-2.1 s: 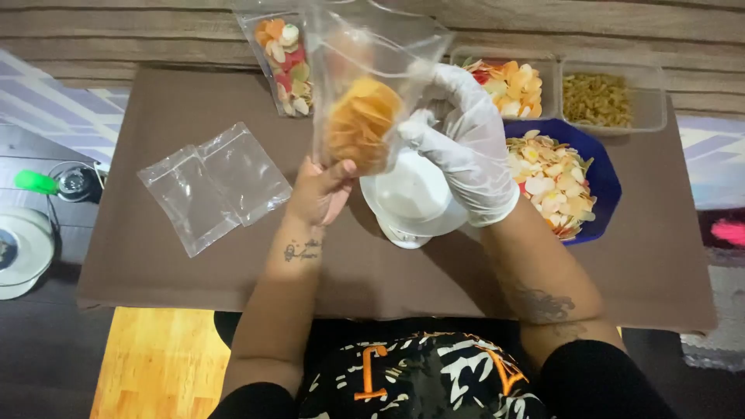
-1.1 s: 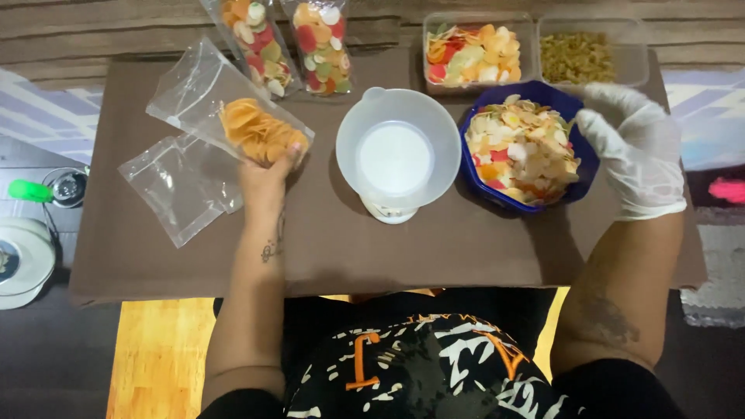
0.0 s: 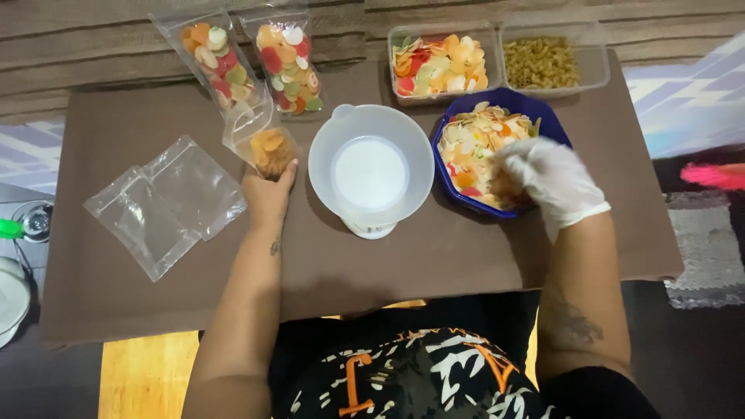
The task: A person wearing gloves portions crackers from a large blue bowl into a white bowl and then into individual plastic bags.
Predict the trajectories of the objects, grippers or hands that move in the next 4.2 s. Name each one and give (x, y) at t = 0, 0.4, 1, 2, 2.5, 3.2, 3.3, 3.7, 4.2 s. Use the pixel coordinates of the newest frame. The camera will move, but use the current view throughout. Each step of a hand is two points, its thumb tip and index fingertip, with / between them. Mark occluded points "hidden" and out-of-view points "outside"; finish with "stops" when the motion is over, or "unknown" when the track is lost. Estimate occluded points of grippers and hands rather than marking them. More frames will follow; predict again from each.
right hand: (511, 163)/(503, 148) (476, 156)/(466, 115) (500, 141)/(495, 131) (500, 130)/(493, 121) (519, 166)/(492, 180) (534, 149)/(512, 162) (542, 148)/(526, 148) (495, 142)/(486, 130) (509, 134)/(495, 141)

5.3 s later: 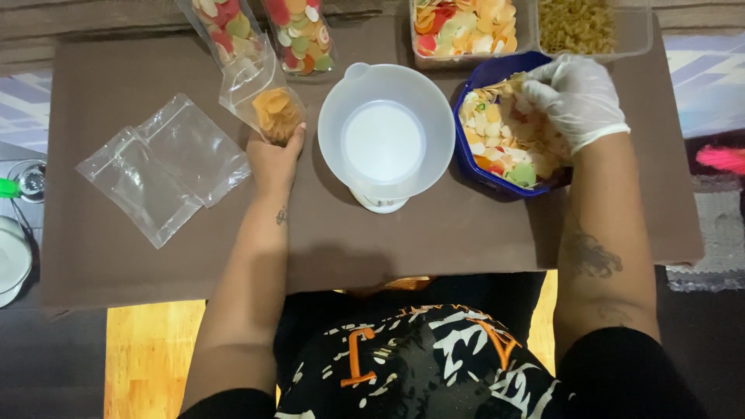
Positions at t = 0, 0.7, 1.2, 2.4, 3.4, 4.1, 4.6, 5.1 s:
pair of yellow oval crackers: hidden hidden hidden hidden hidden (373, 162) (385, 170) (392, 172)
right hand: (526, 88)/(524, 88) (410, 130)/(398, 113) (558, 140)/(548, 115) (547, 105)/(538, 105) (535, 103)/(542, 99) (379, 165)/(375, 160) (388, 154)/(384, 145) (533, 85)/(526, 78)

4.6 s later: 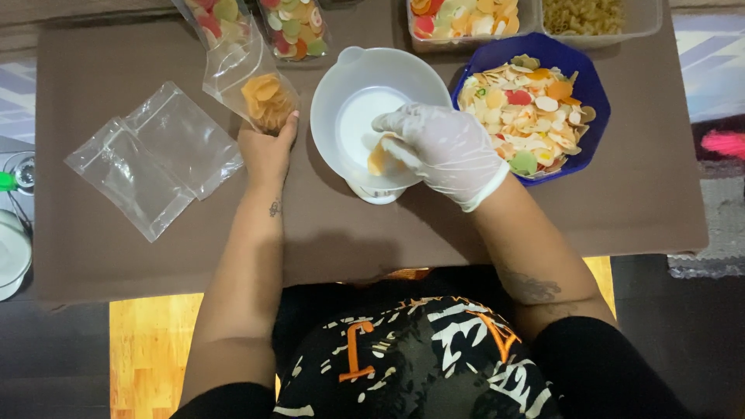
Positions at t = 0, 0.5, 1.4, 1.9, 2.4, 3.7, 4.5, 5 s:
pinch of yellow oval crackers: hidden hidden hidden hidden hidden hidden (511, 89) (396, 124)
right hand: (384, 141)/(380, 131) (536, 66)/(528, 59) (501, 101)/(492, 86) (510, 71)/(508, 72) (384, 149)/(390, 136) (499, 79)/(496, 76) (510, 93)/(506, 89) (405, 128)/(402, 122)

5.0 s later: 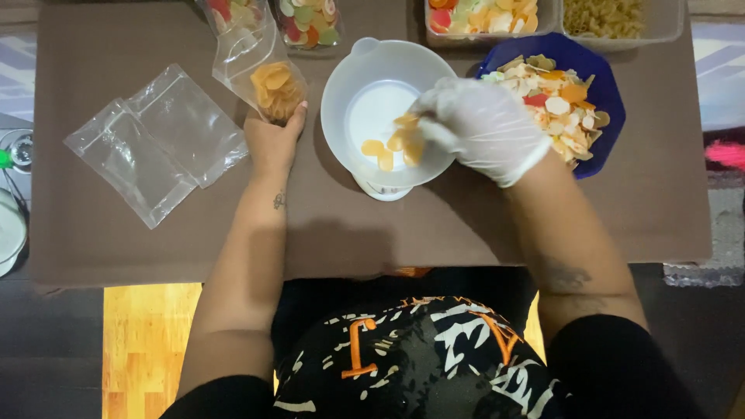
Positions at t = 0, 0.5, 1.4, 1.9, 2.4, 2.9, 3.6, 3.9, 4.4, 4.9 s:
pinch of yellow oval crackers: (406, 121) (387, 131) (384, 132) (384, 132) (384, 132) (384, 132) (384, 132) (384, 132) hidden hidden
right hand: (417, 126)/(414, 119) (402, 124)/(401, 121) (490, 132)/(480, 114) (490, 116)/(486, 107) (517, 95)/(508, 100) (403, 141)/(403, 145) (626, 100)/(631, 69) (588, 126)/(627, 106) (615, 59)/(612, 60) (414, 134)/(405, 107)

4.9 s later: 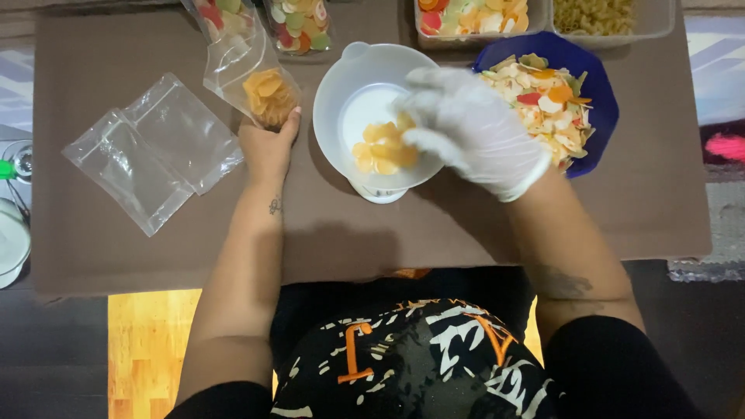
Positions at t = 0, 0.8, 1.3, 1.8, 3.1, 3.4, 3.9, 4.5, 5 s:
right hand: (405, 137)/(396, 110) (486, 131)/(488, 126) (484, 132)/(492, 130) (525, 92)/(528, 98) (501, 148)/(493, 123) (500, 139)/(498, 123) (528, 111)/(530, 88) (489, 128)/(489, 116) (531, 98)/(520, 98)

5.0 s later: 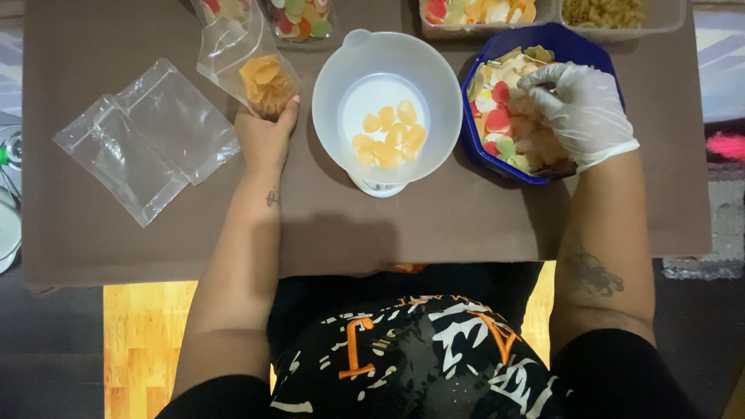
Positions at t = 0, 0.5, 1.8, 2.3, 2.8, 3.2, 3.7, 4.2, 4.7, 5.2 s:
right hand: (538, 90)/(526, 90) (464, 94)/(447, 84) (519, 96)/(524, 102) (500, 128)/(486, 106) (536, 94)/(534, 94) (530, 105)/(533, 96) (394, 136)/(379, 118) (518, 119)/(513, 114) (536, 107)/(531, 101) (520, 115)/(518, 106)

